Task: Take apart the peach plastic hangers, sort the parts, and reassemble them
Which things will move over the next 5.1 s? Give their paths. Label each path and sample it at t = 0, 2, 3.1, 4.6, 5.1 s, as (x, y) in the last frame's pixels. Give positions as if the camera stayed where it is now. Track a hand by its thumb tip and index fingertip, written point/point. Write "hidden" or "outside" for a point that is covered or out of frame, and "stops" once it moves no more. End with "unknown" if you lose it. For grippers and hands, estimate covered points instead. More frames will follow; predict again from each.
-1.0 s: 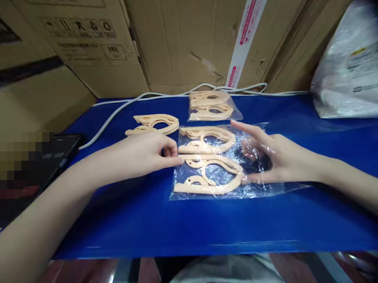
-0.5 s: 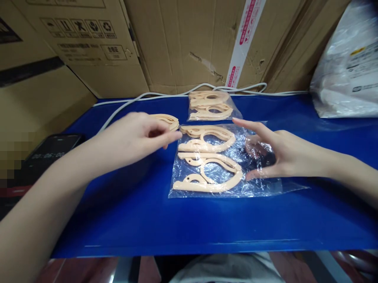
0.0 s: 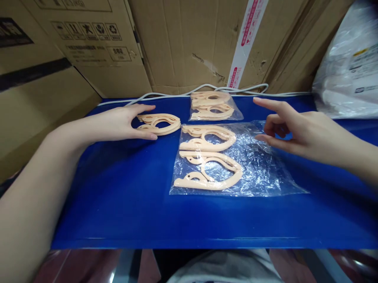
peach folding plastic hanger: (159, 123) (300, 152) (244, 169) (212, 169) (212, 169)
left hand: (160, 134)/(154, 106) (177, 184)/(202, 135) (169, 177)/(157, 170) (171, 185)/(165, 187) (172, 185)/(162, 191)
right hand: (260, 137)/(253, 101) (296, 162)/(273, 124) (269, 178)/(245, 129) (246, 183)/(228, 132) (242, 181)/(226, 140)

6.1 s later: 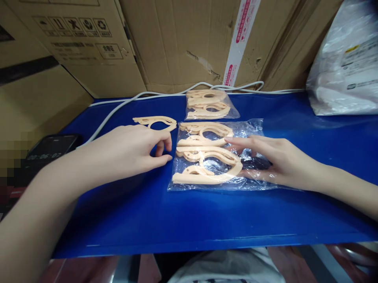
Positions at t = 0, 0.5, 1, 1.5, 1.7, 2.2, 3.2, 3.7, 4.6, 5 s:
peach folding plastic hanger: (156, 123) (156, 123) (156, 123) (154, 128) (153, 127) (152, 117) (236, 157) (270, 121) (238, 144) (226, 145)
left hand: (169, 160)/(165, 155) (176, 153)/(176, 148) (165, 135)/(171, 121) (149, 136)/(146, 114) (151, 137)/(144, 119) (148, 128)/(142, 109) (217, 178)/(234, 131) (212, 174)/(213, 112) (203, 167)/(201, 123) (204, 164)/(200, 125)
right hand: (242, 172)/(225, 142) (242, 172)/(225, 141) (241, 168)/(229, 131) (240, 163)/(231, 123) (240, 163)/(233, 124) (240, 169)/(229, 125) (245, 190)/(239, 125) (271, 144)/(271, 86) (251, 164)/(238, 119) (255, 156)/(241, 116)

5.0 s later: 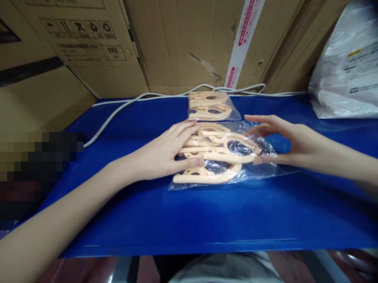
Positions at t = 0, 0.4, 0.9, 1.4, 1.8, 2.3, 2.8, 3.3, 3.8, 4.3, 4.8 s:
peach folding plastic hanger: (227, 147) (215, 148) (207, 147) hidden hidden hidden hidden hidden hidden hidden hidden
clear plastic bag: (223, 153) (222, 155) (222, 154) (228, 154) (240, 173) (235, 174) (220, 164) (215, 162) (218, 164) (222, 106) (214, 100)
bunch of peach folded hangers: (208, 149) (208, 149) (208, 149) (213, 150) (220, 164) (217, 163) (212, 158) (212, 159) (216, 160) (221, 103) (212, 97)
left hand: (205, 166)/(202, 127) (205, 167)/(202, 129) (207, 167)/(203, 130) (236, 181)/(238, 144) (262, 224)/(261, 171) (268, 258)/(277, 202) (270, 209)/(295, 189) (262, 223)/(253, 218) (234, 231)/(235, 220) (241, 133)/(240, 135) (226, 114)/(233, 115)
right hand: (256, 159)/(243, 118) (244, 157)/(236, 120) (238, 151)/(236, 116) (253, 130)/(255, 107) (263, 131)/(250, 103) (254, 135)/(249, 130) (225, 131)/(231, 136) (223, 131)/(225, 130) (211, 124)/(224, 135) (214, 73)/(218, 81) (217, 60)/(216, 66)

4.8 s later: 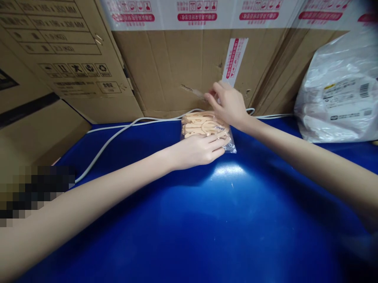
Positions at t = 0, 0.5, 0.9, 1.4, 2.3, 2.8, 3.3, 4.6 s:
bunch of peach folded hangers: (204, 129) (200, 122) (203, 122) (201, 124) (204, 125) stops
left hand: (217, 149)/(224, 147) (210, 143)/(217, 137) (212, 141)/(223, 136) (214, 161)/(223, 144) unknown
right hand: (207, 96)/(207, 98) (205, 121)/(203, 112) (203, 112)/(203, 109) (215, 119)/(210, 115) (224, 186)/(211, 164) (224, 186)/(212, 164) (224, 186)/(212, 164) (225, 112)/(222, 118)

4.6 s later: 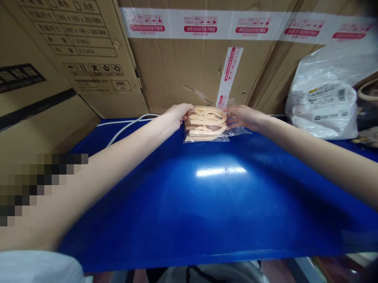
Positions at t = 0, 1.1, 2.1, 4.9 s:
clear plastic bag: (210, 120) (207, 173) (217, 182) (295, 149)
clear plastic bag: (207, 136) (207, 136) (207, 136) (212, 127)
bunch of peach folded hangers: (206, 119) (202, 174) (213, 183) (228, 197)
left hand: (195, 111)/(193, 110) (181, 166)/(175, 148) (196, 179)/(190, 157) (196, 117)/(196, 113)
right hand: (223, 109)/(220, 115) (227, 158)/(220, 148) (225, 174)/(212, 151) (275, 158)/(269, 147)

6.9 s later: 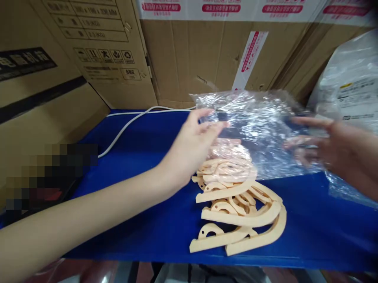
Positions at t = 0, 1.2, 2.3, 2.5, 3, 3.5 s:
clear plastic bag: (254, 134) (337, 158) stops
bunch of peach folded hangers: (227, 177) (225, 168) (223, 165) stops
peach folding plastic hanger: hidden hidden (279, 126) (286, 115) (288, 97) (218, 103)
left hand: (222, 120)/(216, 110) (233, 246)/(250, 188) (222, 75)/(216, 95) (212, 101)/(205, 114) (199, 102)/(195, 113) (223, 108)/(222, 103)
right hand: (358, 129)/(306, 130) (289, 165)/(274, 152) (231, 90)/(235, 90) (244, 93)/(245, 106) (289, 64)/(284, 59) (240, 105)/(241, 97)

